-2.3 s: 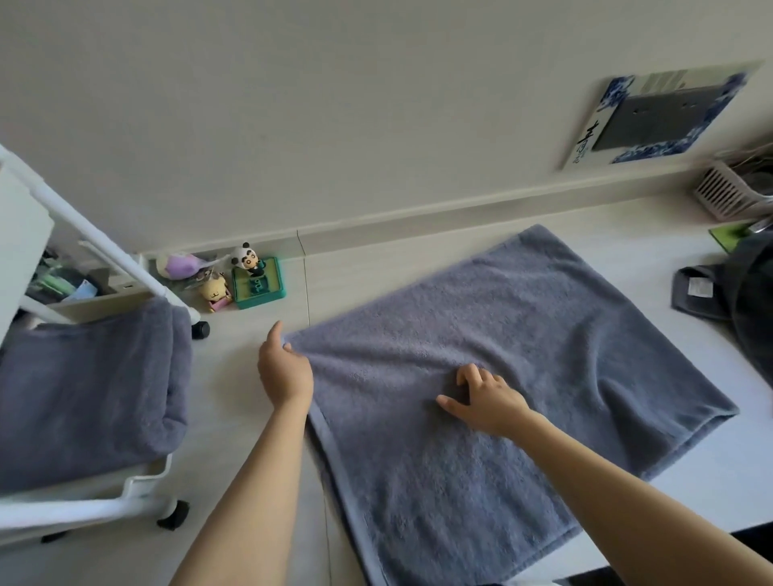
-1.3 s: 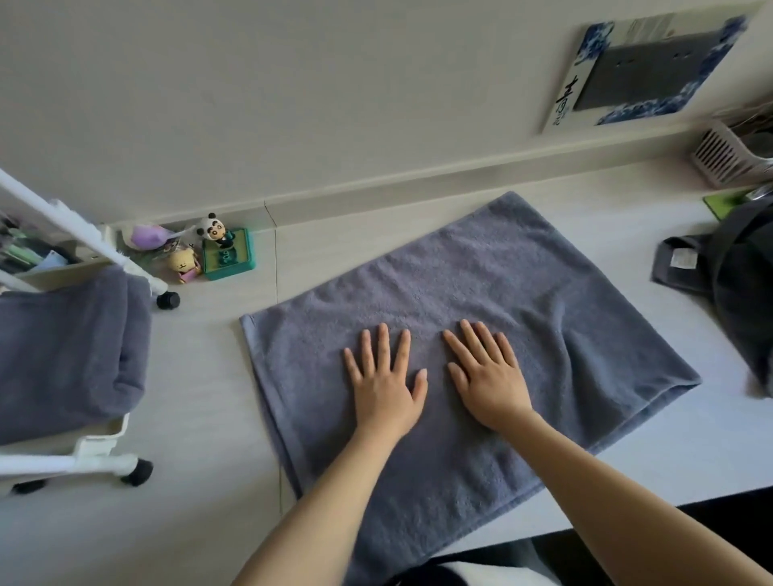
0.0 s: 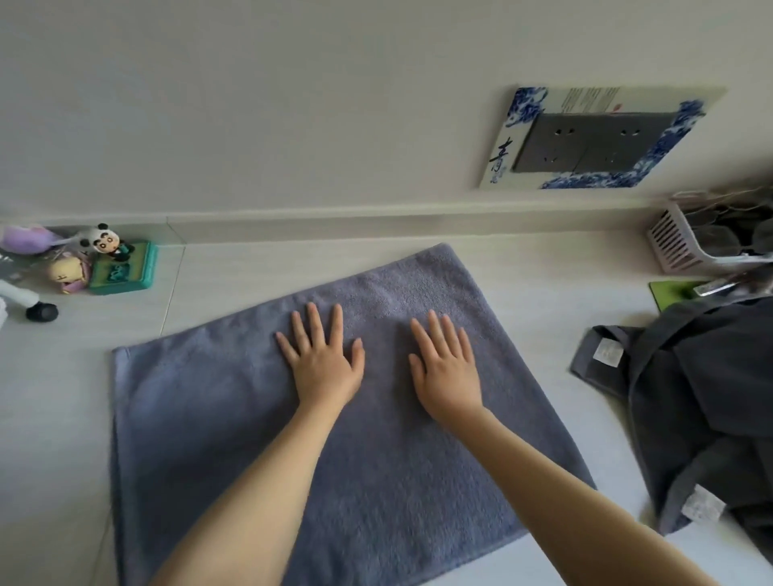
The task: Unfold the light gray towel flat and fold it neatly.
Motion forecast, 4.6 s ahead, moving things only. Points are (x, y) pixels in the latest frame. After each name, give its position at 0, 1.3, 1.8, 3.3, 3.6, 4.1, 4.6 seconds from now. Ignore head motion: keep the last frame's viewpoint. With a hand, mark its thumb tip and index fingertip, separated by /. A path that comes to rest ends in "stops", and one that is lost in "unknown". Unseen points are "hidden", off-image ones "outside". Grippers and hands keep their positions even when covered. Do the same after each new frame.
light gray towel: (344, 429) (344, 429) (344, 429) (326, 459) (344, 486) (381, 450) (389, 449)
left hand: (358, 343)/(335, 310) (357, 330)/(336, 299) (182, 408)/(185, 369) (156, 521)/(161, 503) (208, 569)/(204, 537) (328, 412)/(322, 397) (333, 397)/(327, 386)
right hand: (415, 354)/(417, 326) (395, 384)/(398, 351) (359, 404)/(373, 370) outside outside (413, 491)/(445, 487) (482, 500)/(471, 474)

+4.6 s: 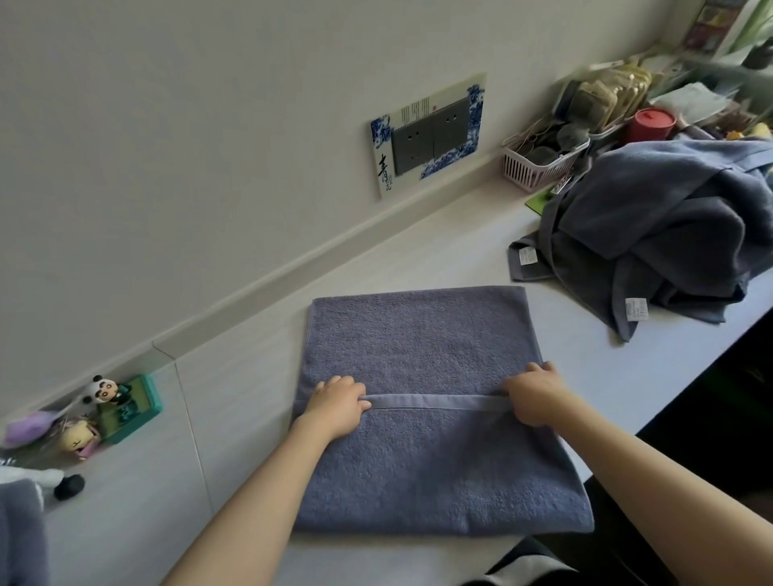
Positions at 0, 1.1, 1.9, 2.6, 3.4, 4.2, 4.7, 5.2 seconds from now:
light gray towel: (432, 411) (416, 410) (413, 417) (421, 452) (411, 451) (407, 435) (427, 427) (426, 426)
left hand: (368, 395)/(359, 393) (367, 462)/(351, 441) (400, 494)/(394, 508) (409, 553)/(400, 550) (353, 403)/(336, 417) (314, 430)/(301, 424) (317, 454)/(306, 469) (346, 401)/(314, 404)
right hand: (514, 393)/(497, 386) (471, 431)/(470, 392) (448, 494)/(447, 481) (474, 509)/(478, 521) (421, 379)/(435, 368) (436, 389)/(443, 354) (382, 438)/(383, 405) (418, 418)/(411, 401)

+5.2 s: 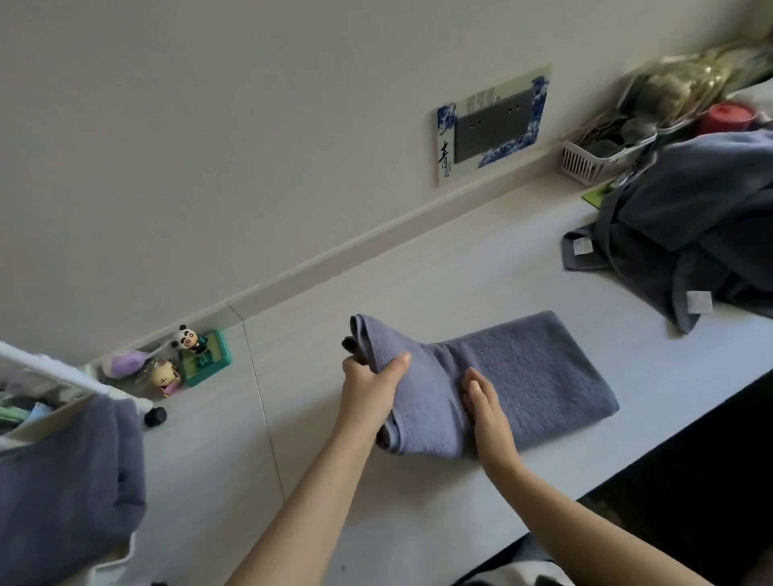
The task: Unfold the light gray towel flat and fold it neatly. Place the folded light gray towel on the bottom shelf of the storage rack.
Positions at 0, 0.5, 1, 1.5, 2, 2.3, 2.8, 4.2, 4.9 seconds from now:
light gray towel: (477, 387) (528, 369) (534, 373) (521, 380) (516, 386) (473, 402) (298, 414) (63, 459) (60, 469)
left hand: (406, 352)/(376, 355) (550, 315)/(520, 308) (533, 344)/(541, 333) (537, 373)/(500, 351) (495, 377)/(455, 387) (452, 404)/(441, 414) (247, 452)/(229, 466) (1, 485)/outside (66, 480)/outside
right hand: (468, 382)/(462, 367) (591, 309)/(559, 328) (555, 349)/(563, 348) (566, 349)/(570, 327) (544, 359)/(557, 366) (498, 369)/(501, 380) (318, 390)/(289, 335) (43, 421)/(69, 404) (86, 415)/(87, 369)

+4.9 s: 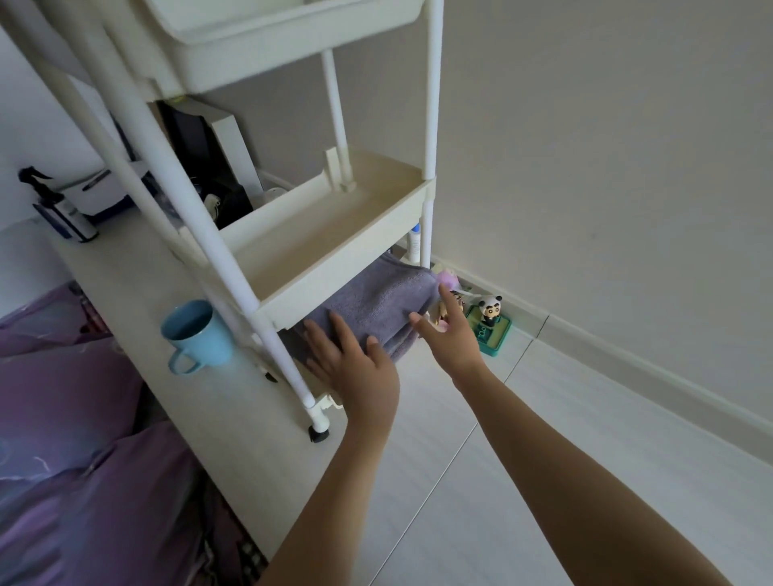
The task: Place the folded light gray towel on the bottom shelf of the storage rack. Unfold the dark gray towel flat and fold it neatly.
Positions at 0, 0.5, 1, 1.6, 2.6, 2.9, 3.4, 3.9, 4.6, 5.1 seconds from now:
dark gray towel: hidden hidden hidden hidden hidden hidden outside outside (526, 529) (526, 518)
left hand: (369, 338)/(331, 316) (579, 403)/(571, 362) outside unknown
right hand: (412, 311)/(439, 279) (644, 416)/(658, 388) outside unknown

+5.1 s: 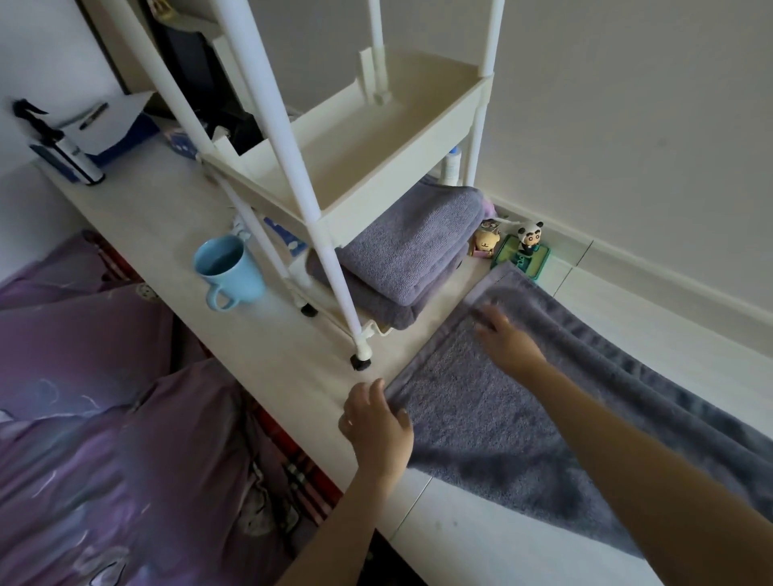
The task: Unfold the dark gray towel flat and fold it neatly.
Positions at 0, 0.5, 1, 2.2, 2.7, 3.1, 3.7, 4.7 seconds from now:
dark gray towel: (574, 429) (639, 453) outside outside outside outside outside outside
left hand: (399, 406)/(379, 379) (482, 443)/(468, 411) (554, 534)/(548, 500) (610, 424)/(599, 404) (634, 408)/(627, 407) (665, 383)/(658, 386) (731, 358)/(722, 367) outside/(765, 402)
right hand: (477, 325)/(480, 304) (609, 496)/(602, 488) (680, 580)/(704, 543) (702, 433)/(715, 437) (650, 451)/(652, 426) (700, 416)/(701, 427) outside outside

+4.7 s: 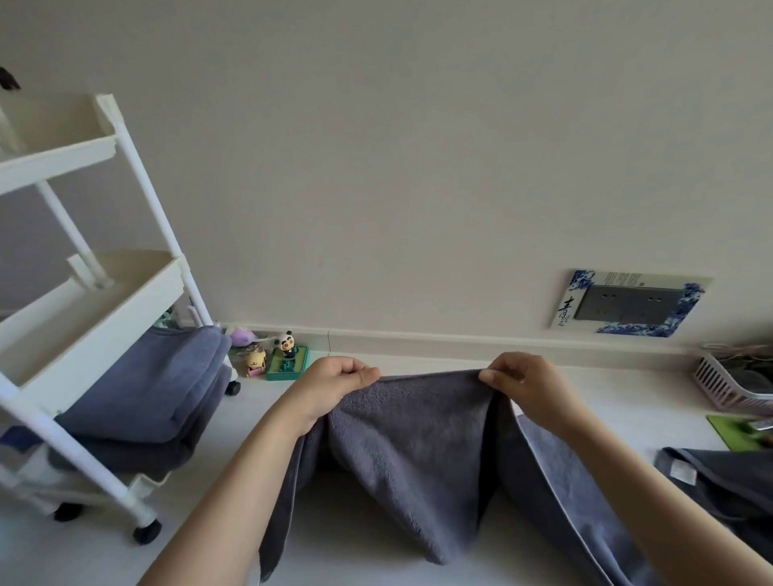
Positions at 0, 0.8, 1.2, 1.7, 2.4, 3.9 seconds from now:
dark gray towel: (477, 465) (493, 347) (522, 348) (499, 460) (494, 487) (456, 488)
left hand: (379, 370)/(376, 378) (382, 228)/(382, 243) (366, 288)/(369, 292) (362, 512)/(349, 538) (271, 534)/(263, 535) (287, 483)/(282, 484)
right hand: (478, 373)/(486, 384) (564, 230)/(555, 249) (555, 300)/(553, 326) (499, 493)/(531, 521) (438, 519)/(431, 515) (395, 485)/(405, 459)

